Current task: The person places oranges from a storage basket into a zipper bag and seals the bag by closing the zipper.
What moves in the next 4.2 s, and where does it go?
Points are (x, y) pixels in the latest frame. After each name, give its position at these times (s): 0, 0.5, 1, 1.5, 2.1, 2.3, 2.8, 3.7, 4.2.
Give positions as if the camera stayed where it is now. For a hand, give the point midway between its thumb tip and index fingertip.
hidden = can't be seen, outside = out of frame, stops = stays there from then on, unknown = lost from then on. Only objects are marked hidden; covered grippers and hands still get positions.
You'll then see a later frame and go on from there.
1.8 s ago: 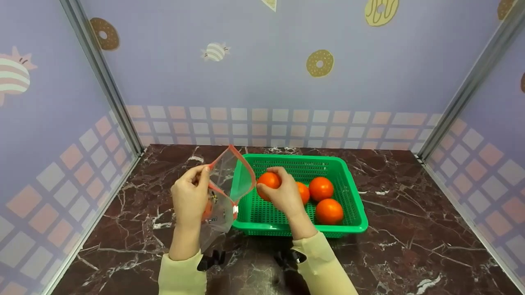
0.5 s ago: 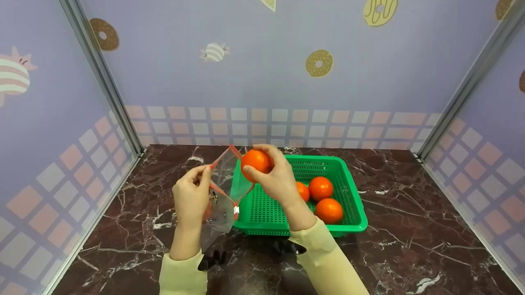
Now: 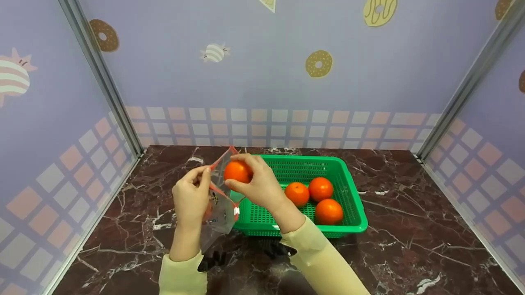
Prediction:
orange: (238, 175) (227, 188) (215, 197) stops
right hand: (227, 166) (225, 169) (229, 167) (240, 168) (256, 170) (262, 171) (275, 176) (313, 188) (317, 197)

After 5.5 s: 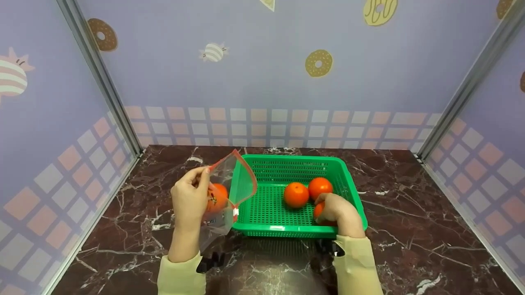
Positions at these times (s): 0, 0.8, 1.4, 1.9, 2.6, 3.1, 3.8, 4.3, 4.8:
orange: (327, 212) (323, 210) (320, 205) (317, 198) (313, 189) (309, 184) (297, 181) (277, 173) (255, 170)
right hand: (313, 209) (311, 204) (309, 197) (307, 188) (304, 177) (302, 173) (291, 169) (271, 163) (248, 160)

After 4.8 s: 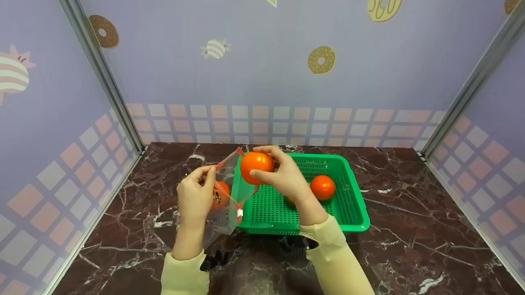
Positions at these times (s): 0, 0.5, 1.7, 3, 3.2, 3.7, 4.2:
clear zipper bag with red seal: (221, 196) (221, 197) (218, 197) (196, 191) (191, 178) (207, 194) (214, 201)
orange: (257, 168) (240, 175) (220, 200) (204, 205) (199, 197) (201, 212) (206, 214)
orange: hidden hidden hidden (192, 236) (184, 224) (180, 231) (177, 238)
left hand: (213, 164) (213, 164) (208, 164) (161, 150) (160, 137) (193, 152) (209, 159)
right hand: (250, 158) (231, 166) (231, 170) (221, 148) (219, 146) (238, 170) (247, 180)

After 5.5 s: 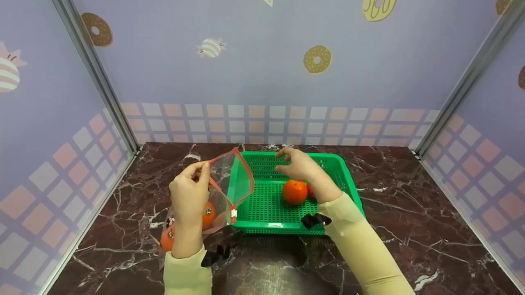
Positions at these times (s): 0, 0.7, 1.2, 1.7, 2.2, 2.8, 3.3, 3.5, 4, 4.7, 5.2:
orange: (319, 187) (319, 187) (319, 187) (318, 187) (319, 186) (320, 179) (317, 170) (313, 167) (307, 159) (297, 158) (278, 165)
right hand: (272, 160) (303, 165) (307, 175) (307, 180) (307, 180) (309, 171) (308, 160) (306, 156) (302, 146) (295, 145) (277, 151)

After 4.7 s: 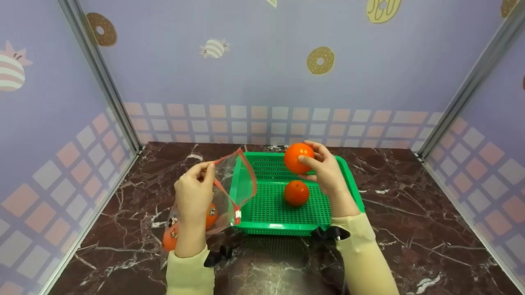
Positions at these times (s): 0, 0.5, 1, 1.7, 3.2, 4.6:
orange: (299, 159) (281, 166) (262, 172) (246, 174) (205, 217) (205, 217)
right hand: (298, 146) (279, 152) (260, 160) (242, 162) (230, 174) (256, 162)

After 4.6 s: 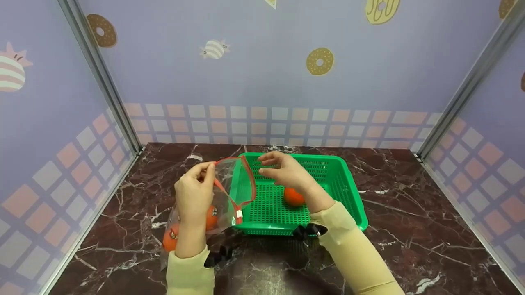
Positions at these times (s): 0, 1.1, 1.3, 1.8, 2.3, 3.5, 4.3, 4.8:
orange: (295, 195) (295, 195) (295, 195) (295, 195) (296, 194) (296, 189) (290, 178) (286, 172)
right hand: (256, 162) (270, 168) (273, 173) (276, 182) (281, 188) (283, 182) (278, 169) (277, 162)

